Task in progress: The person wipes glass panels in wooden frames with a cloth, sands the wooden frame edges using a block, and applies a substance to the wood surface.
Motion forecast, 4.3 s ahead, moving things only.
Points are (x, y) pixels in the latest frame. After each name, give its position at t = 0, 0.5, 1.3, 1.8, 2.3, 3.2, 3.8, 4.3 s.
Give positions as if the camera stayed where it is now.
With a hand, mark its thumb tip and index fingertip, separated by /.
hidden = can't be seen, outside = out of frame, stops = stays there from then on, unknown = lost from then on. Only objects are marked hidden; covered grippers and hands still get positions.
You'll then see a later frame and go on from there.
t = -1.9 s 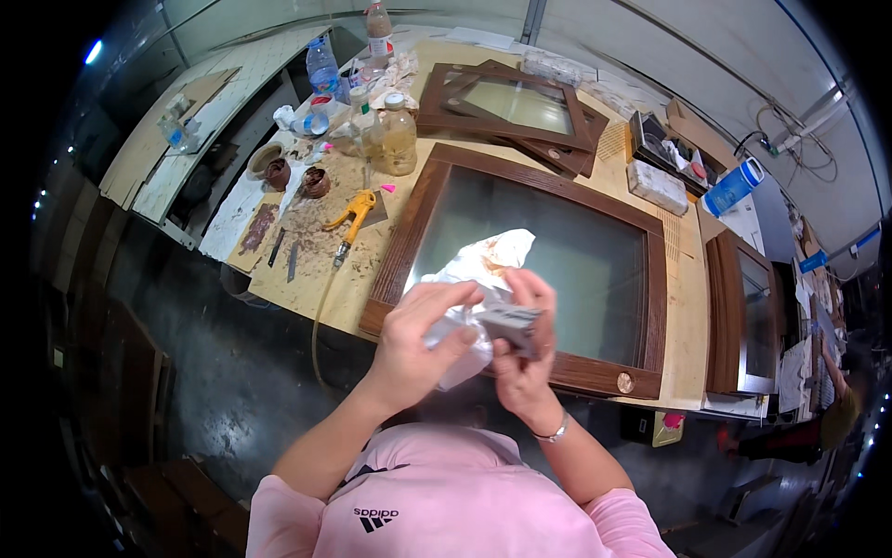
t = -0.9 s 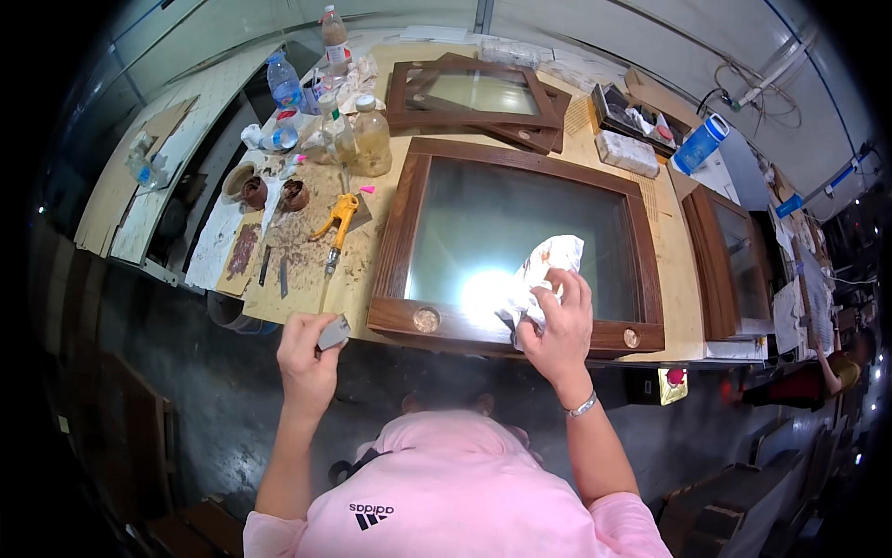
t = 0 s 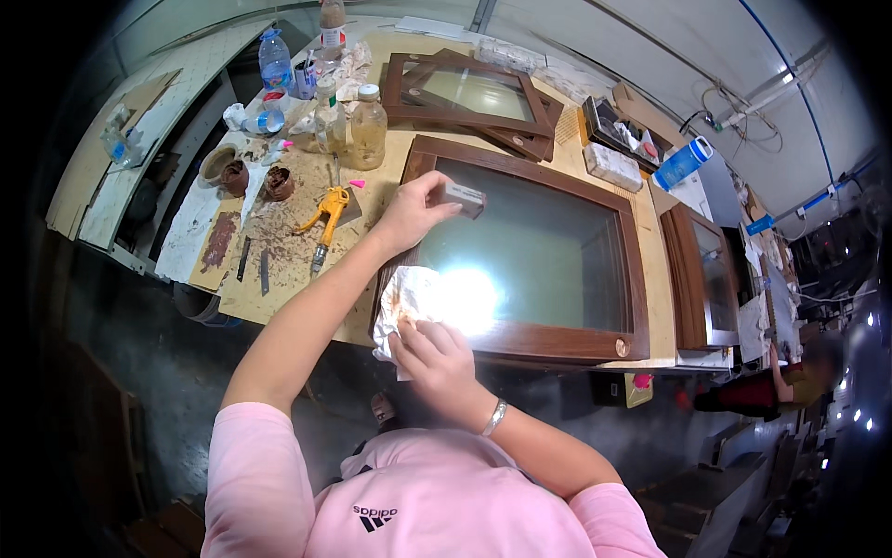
stained white cloth: (407, 307) (401, 303) (428, 306) (526, 319) (598, 332) (606, 414) (634, 383) (602, 228)
gray sanding block: (464, 198) (473, 198) (466, 199) (460, 201) (451, 198) (647, 312) (606, 161) (548, 159)
left hand: (459, 210)/(456, 193) (462, 208)/(460, 194) (458, 209)/(455, 197) (454, 208)/(452, 197) (444, 206)/(445, 194) (643, 314)/(651, 298) (604, 170)/(607, 158) (547, 161)/(546, 153)
right hand: (400, 361)/(392, 334) (394, 354)/(381, 324) (418, 359)/(409, 332) (516, 360)/(521, 334) (583, 368)/(592, 346) (607, 420)/(611, 406) (633, 386)/(643, 375) (601, 242)/(607, 214)

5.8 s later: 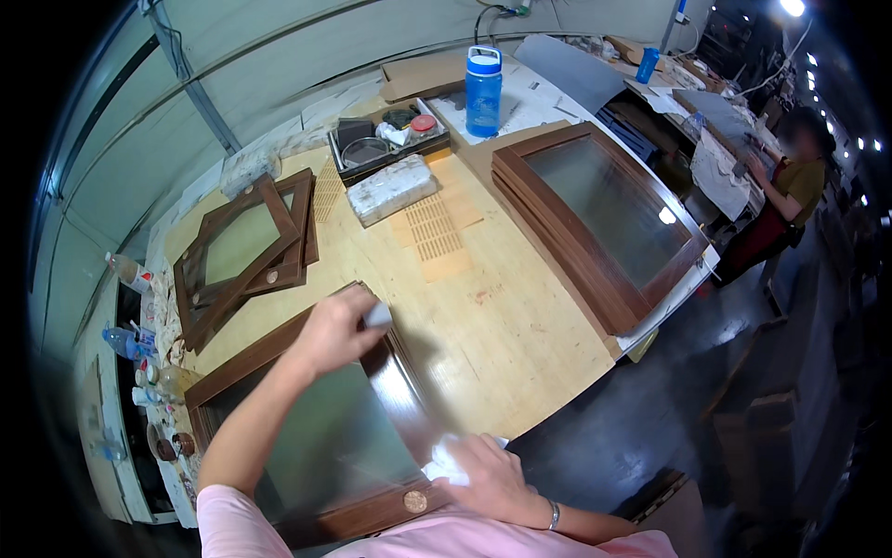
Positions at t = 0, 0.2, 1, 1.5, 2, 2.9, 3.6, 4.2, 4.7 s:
stained white cloth: (446, 462) (439, 468) (392, 386) (399, 380) (412, 377) (277, 344) (273, 333) (366, 283) (365, 283)
gray sanding block: (376, 317) (326, 270) (312, 280) (298, 281) (197, 357) (177, 394) (180, 391) (203, 499) (215, 493)
left hand: (369, 323)/(360, 306) (341, 290)/(330, 273) (320, 281)/(308, 277) (310, 287)/(298, 286) (215, 355)/(207, 361) (185, 383)/(189, 382) (188, 376)/(190, 378) (211, 495)/(213, 494) (228, 508)/(223, 508)
right hand: (437, 483)/(442, 447) (434, 487)/(437, 451) (379, 407)/(396, 365) (387, 400)/(406, 362) (397, 395)/(414, 359) (293, 358)/(272, 340) (290, 353)/(278, 342) (378, 306)/(362, 294) (378, 306)/(365, 293)

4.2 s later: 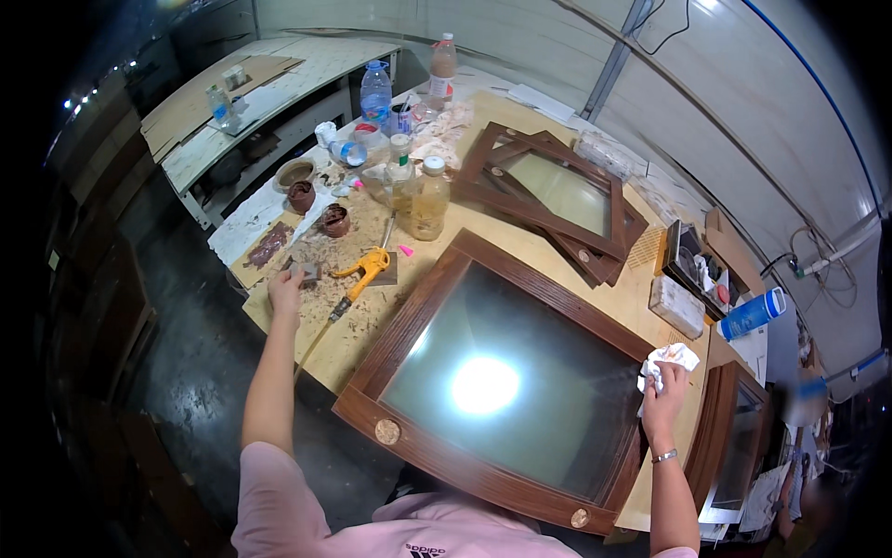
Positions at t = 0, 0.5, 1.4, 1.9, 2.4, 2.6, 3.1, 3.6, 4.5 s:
stained white cloth: (666, 364) (666, 364) (664, 363) (663, 363) (663, 362) (662, 363) (662, 362) (662, 363) (495, 279)
gray sanding block: (305, 271) (328, 285) stops
thin metal scraper blade: (286, 265) (294, 286) (533, 294) (551, 301) (547, 306) (548, 304) (554, 302) (560, 307) (466, 240)
left hand: (302, 271)/(303, 272) (294, 294)/(288, 286) (513, 293)/(522, 291) (511, 294)/(522, 296) (518, 300)/(521, 294) (517, 302)/(520, 296) (509, 297)/(522, 298) (511, 300)/(524, 301) (448, 243)/(449, 239)
right hand: (652, 380)/(657, 366) (654, 381)/(659, 368) (645, 382)/(651, 370) (641, 386)/(649, 369) (642, 385)/(649, 368) (643, 385)/(649, 369) (641, 386)/(648, 369) (640, 386)/(647, 370) (478, 317)/(478, 285)

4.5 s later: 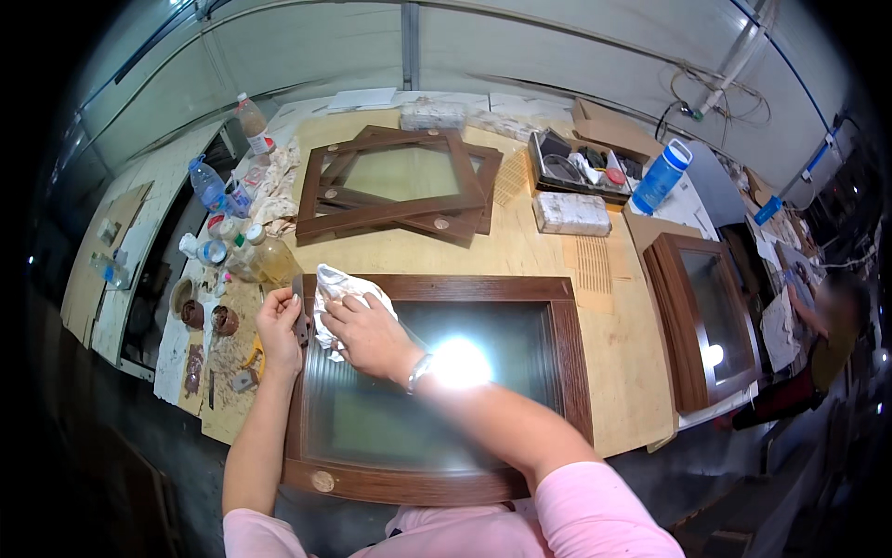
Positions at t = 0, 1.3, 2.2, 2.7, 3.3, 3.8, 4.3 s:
stained white cloth: (346, 303) (557, 286) (563, 280) (583, 294) (601, 399) (385, 424) (439, 354)
thin metal scraper blade: (298, 287) (304, 289) (312, 287) (328, 281) (234, 351) (217, 393) (217, 393)
wood-framed glass cabinet door: (435, 386) (432, 380) (438, 384) (437, 368) (451, 370) (399, 384) (431, 378)
left hand: (295, 295)/(296, 290) (301, 300)/(302, 293) (310, 296)/(309, 292) (330, 285)/(329, 285) (234, 357)/(232, 350) (371, 434)/(369, 373) (441, 387)/(450, 371)
right hand: (351, 344)/(334, 317) (544, 283)/(541, 268) (550, 271)/(548, 265) (571, 285)/(567, 273) (602, 390)/(604, 383) (405, 410)/(401, 385) (576, 385)/(585, 379)

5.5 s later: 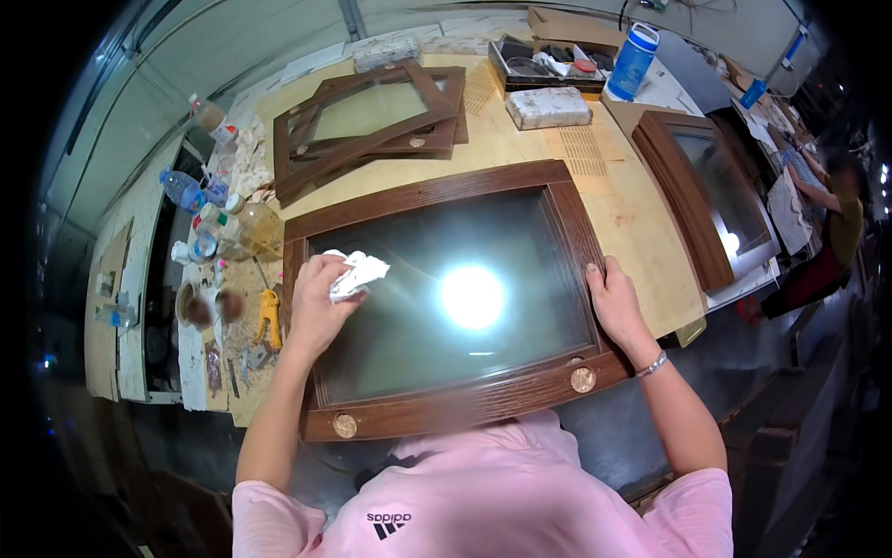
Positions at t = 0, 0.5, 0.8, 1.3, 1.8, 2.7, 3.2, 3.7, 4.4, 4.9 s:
stained white cloth: (355, 275) (368, 270) (359, 269) (577, 301) (557, 321) (548, 337) (556, 387) (582, 299) (622, 329) (641, 330)
wood-framed glass cabinet door: (449, 297) (448, 298) (445, 299) (454, 288) (450, 287) (443, 295) (449, 294) (470, 286) (496, 285) (498, 280)
left hand: (371, 301)/(369, 269) (368, 302)/(365, 259) (357, 295)/(360, 259) (551, 343)/(574, 312) (536, 354)/(568, 340) (523, 361)/(541, 337) (525, 410)/(562, 411) (568, 340)/(600, 316) (608, 339)/(622, 328) (624, 333)/(639, 321)
right hand: (590, 266)/(599, 273) (591, 265)/(601, 272) (590, 264)/(600, 274) (579, 265)/(586, 269) (578, 262)/(585, 266) (586, 267)/(591, 269) (578, 261)/(576, 264) (593, 367)/(600, 327) (579, 372)/(588, 342) (582, 374)/(595, 339)

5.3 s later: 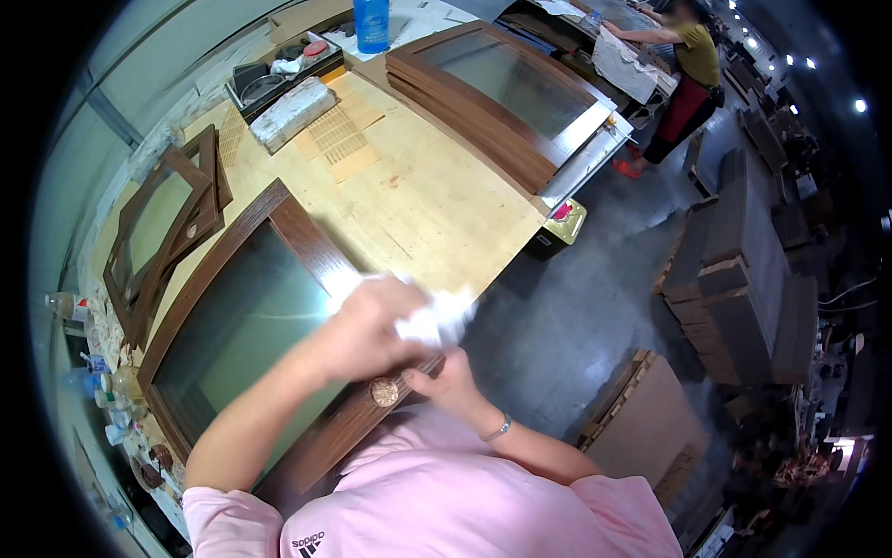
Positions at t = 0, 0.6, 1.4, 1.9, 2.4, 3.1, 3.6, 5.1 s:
stained white cloth: (429, 315) (307, 196) (370, 307) (313, 252) (367, 353) (451, 324) (389, 267) (416, 309)
wood-framed glass cabinet door: (265, 339) (268, 357) (256, 345) (257, 352) (230, 372) (269, 358) stops
left hand: (424, 340)/(434, 319) (339, 246)/(340, 223) (372, 330)/(378, 299) (351, 298)/(349, 269) (316, 322)/(356, 334) (198, 274)/(185, 258) (198, 265)/(203, 287) (197, 267)/(200, 290)
right hand: (402, 376)/(404, 334) (402, 366)/(403, 325) (402, 364)/(407, 320) (403, 367)/(404, 323) (394, 352)/(398, 322) (445, 306)/(445, 267) (366, 253)/(378, 253) (382, 282)/(396, 279)

